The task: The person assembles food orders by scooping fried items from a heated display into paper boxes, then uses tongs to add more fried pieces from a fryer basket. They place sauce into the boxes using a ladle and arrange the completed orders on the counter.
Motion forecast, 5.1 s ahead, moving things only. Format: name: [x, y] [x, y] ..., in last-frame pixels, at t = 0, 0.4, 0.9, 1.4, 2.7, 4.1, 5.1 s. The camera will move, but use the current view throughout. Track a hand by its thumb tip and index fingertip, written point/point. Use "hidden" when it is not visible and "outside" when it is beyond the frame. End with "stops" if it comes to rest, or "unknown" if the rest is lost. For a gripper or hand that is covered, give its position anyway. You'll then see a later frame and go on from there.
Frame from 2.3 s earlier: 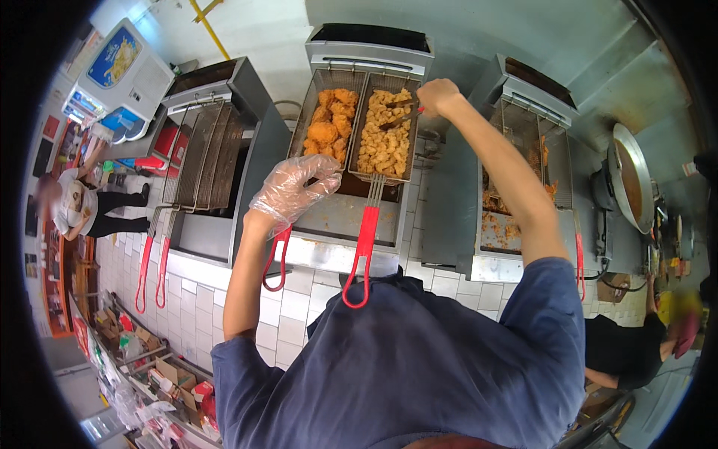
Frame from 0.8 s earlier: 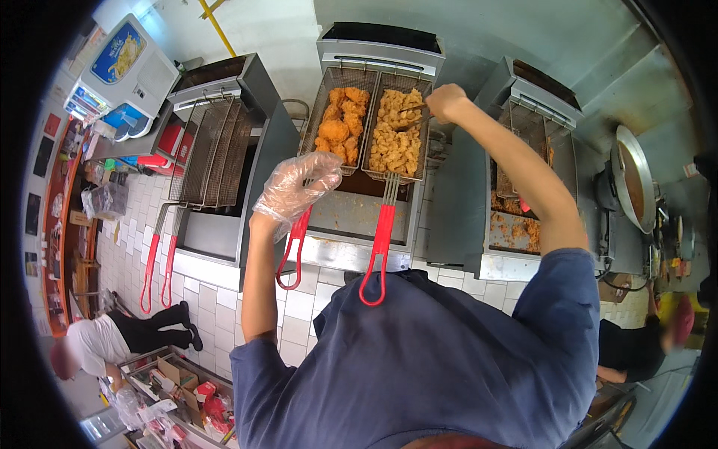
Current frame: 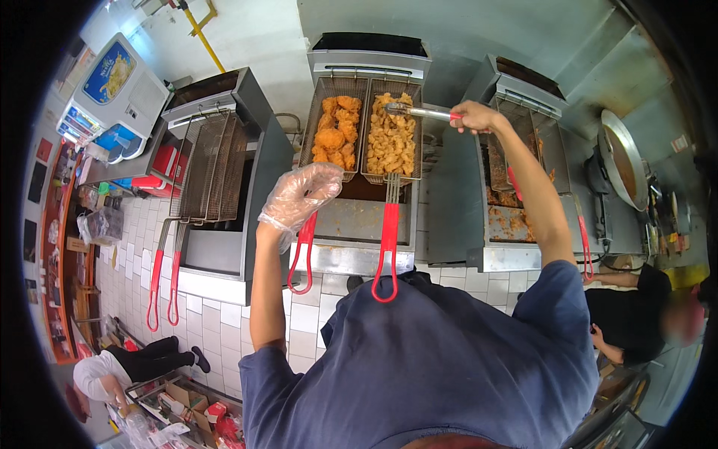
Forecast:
metal tongs with red handles: [424, 112] [437, 137] [437, 137] [420, 147] [568, 409] outside outside
bunch of small fried chicken pieces: [393, 107] [400, 108] [408, 99] [402, 107] [586, 396] outside outside
left hand: [336, 188]/[337, 177] [349, 172]/[353, 166] [413, 226]/[417, 211] [417, 278]/[427, 266] [567, 346]/[565, 338] [604, 337]/[602, 334] [598, 375]/[596, 372]
right hand: [451, 124]/[450, 121] [451, 152]/[450, 154] [449, 153]/[446, 156] [426, 168]/[424, 171] [558, 412]/[555, 411] outside outside

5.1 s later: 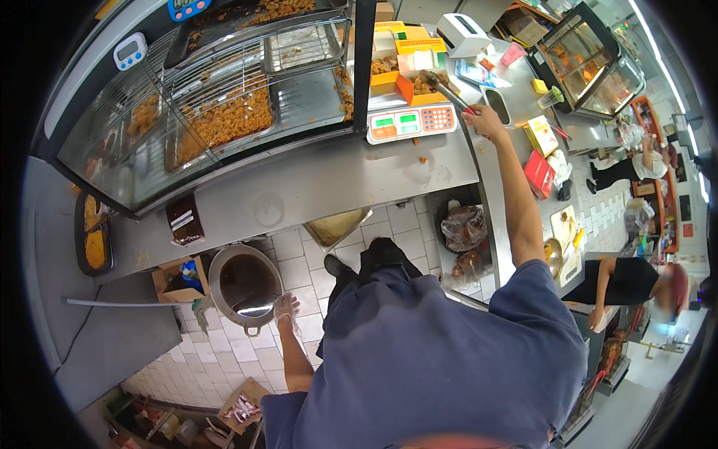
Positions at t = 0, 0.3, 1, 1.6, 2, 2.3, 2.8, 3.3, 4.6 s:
metal tongs with red handles: [452, 98] [450, 88] [466, 85] [443, 92] [463, 88] [486, 94] [473, 112] [504, 221] [571, 373]
left hand: [288, 293]/[290, 293] [290, 287]/[291, 290] [308, 275]/[308, 279] [321, 272]/[320, 275] [321, 273]/[320, 277] [321, 258]/[326, 268] [408, 163]/[399, 167] [446, 139]/[448, 119] [521, 324]/[517, 320]
right hand: [463, 113]/[465, 111] [462, 107]/[461, 105] [476, 106]/[472, 101] [458, 114]/[453, 109] [476, 113]/[474, 106] [489, 117]/[487, 111] [478, 144]/[476, 137] [491, 248]/[495, 243] [560, 376]/[559, 374]

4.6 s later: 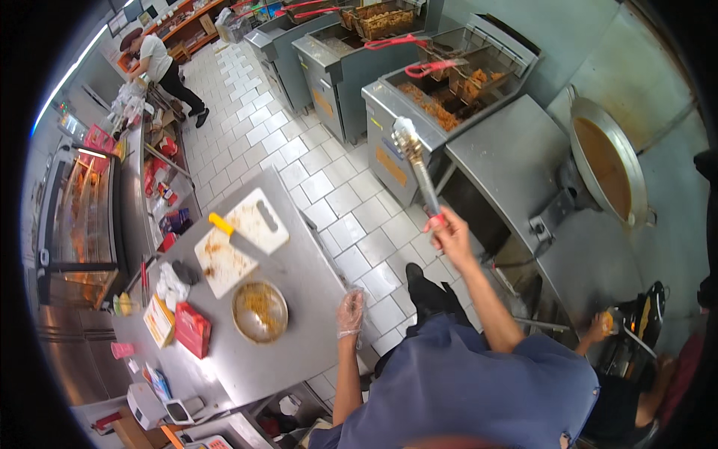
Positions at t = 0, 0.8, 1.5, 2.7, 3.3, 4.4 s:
metal tongs with red handles: [422, 176] outside [390, 3] [391, 1] [390, 10] [399, 5]
left hand: [361, 294]/[358, 293] [309, 134]/[311, 136] [279, 92]/[279, 98] [278, 84]/[278, 91] stops
right hand: [431, 216]/[427, 205] outside outside outside [392, 7]/[402, 8] [406, 5]/[410, 8]

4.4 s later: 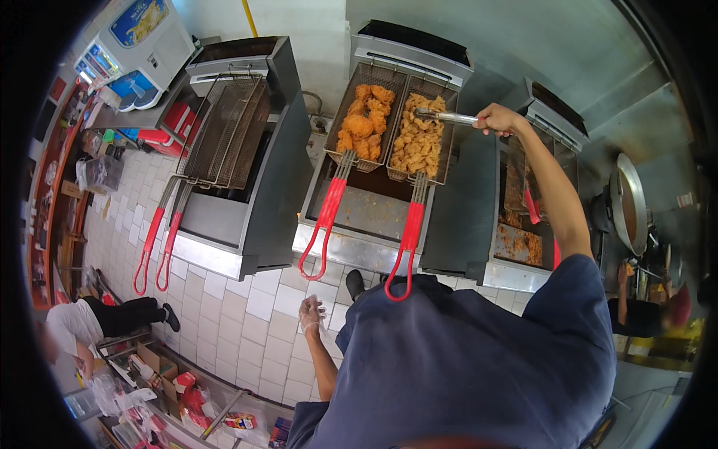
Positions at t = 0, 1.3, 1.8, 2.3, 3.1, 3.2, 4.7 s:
metal tongs with red handles: [453, 118] [617, 318] [575, 418] [560, 446] outside stops
bunch of small fried chicken pieces: [424, 112] [611, 279] [584, 397] [572, 436] outside stops
left hand: [312, 295]/[315, 298] [439, 306]/[427, 304] [550, 343]/[545, 342] [585, 341]/[580, 340] [573, 400]/[571, 397] [573, 402]/[571, 399] [565, 421]/[564, 418]
right hand: [474, 124]/[481, 129] [615, 331]/[609, 340] [571, 424]/[565, 430] outside outside stops

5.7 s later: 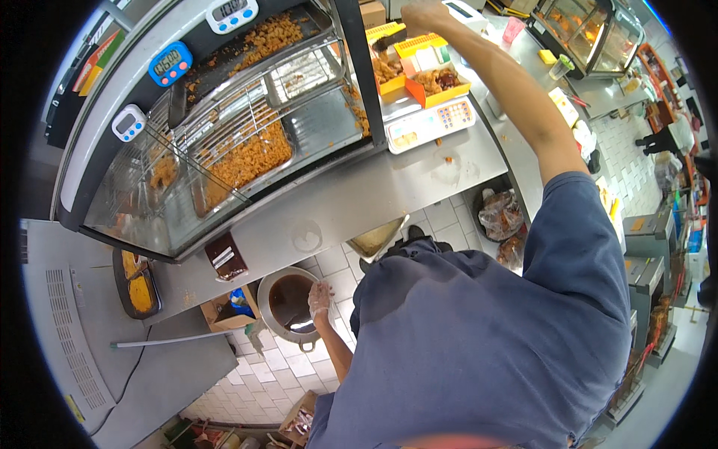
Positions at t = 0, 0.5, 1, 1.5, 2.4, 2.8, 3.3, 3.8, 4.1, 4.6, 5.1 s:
metal tongs with red handles: [394, 38] [408, 46] [410, 59] [413, 38] [304, 49] [329, 38] [489, 169] [526, 176] [531, 168] [542, 167] [542, 167]
left hand: [325, 282]/[324, 283] [325, 275]/[324, 276] [328, 274]/[329, 277] [327, 268]/[326, 272] [332, 253]/[329, 254] [330, 269]/[329, 269] [330, 240]/[332, 245] [376, 208]/[374, 211] [413, 174]/[411, 173] [369, 83]/[353, 93] [414, 126]/[402, 122]
right hand: [410, 33]/[409, 24] [428, 45]/[429, 36] [433, 54]/[431, 50] [435, 42]/[440, 37] [340, 53]/[346, 49] [352, 54]/[362, 33] [493, 204]/[500, 190] [531, 197]/[542, 186] [529, 173]/[542, 166] [449, 79]/[453, 81] [504, 154]/[500, 156]

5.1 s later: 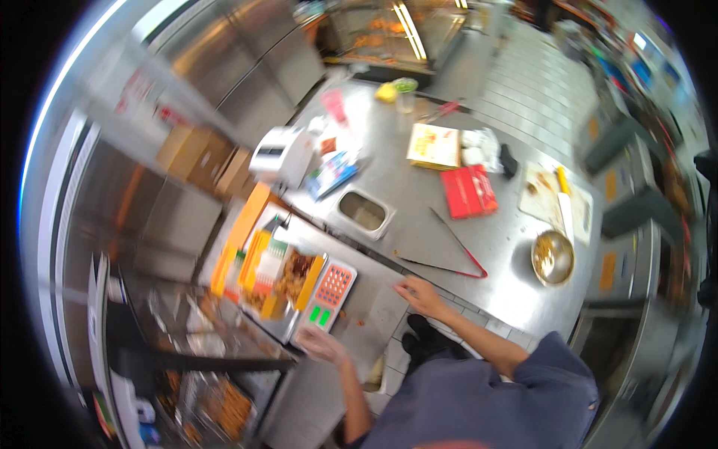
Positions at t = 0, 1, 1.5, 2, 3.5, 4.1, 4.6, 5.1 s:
yellow paper box of fried chicken with dark sauce: [289, 275] [289, 275] [289, 275] [289, 275] [289, 275] [289, 275] [294, 266] [320, 250]
yellow paper box of fried chicken: [254, 290] [254, 290] [254, 290] [254, 290] [254, 290] [251, 290] [253, 289] [273, 286]
left hand: [309, 327]/[300, 327] [494, 270]/[481, 267] [487, 274]/[476, 265] [479, 275]/[469, 271] [486, 283]/[480, 280] [262, 304]/[257, 312] [263, 308]/[265, 309] [287, 304]/[279, 307]
right hand: [397, 290]/[398, 288] [579, 300]/[584, 303] [586, 297]/[589, 300] [588, 307]/[589, 308] [609, 300]/[609, 294] [335, 246]/[335, 235] [314, 247]/[327, 246] [352, 221]/[351, 227]

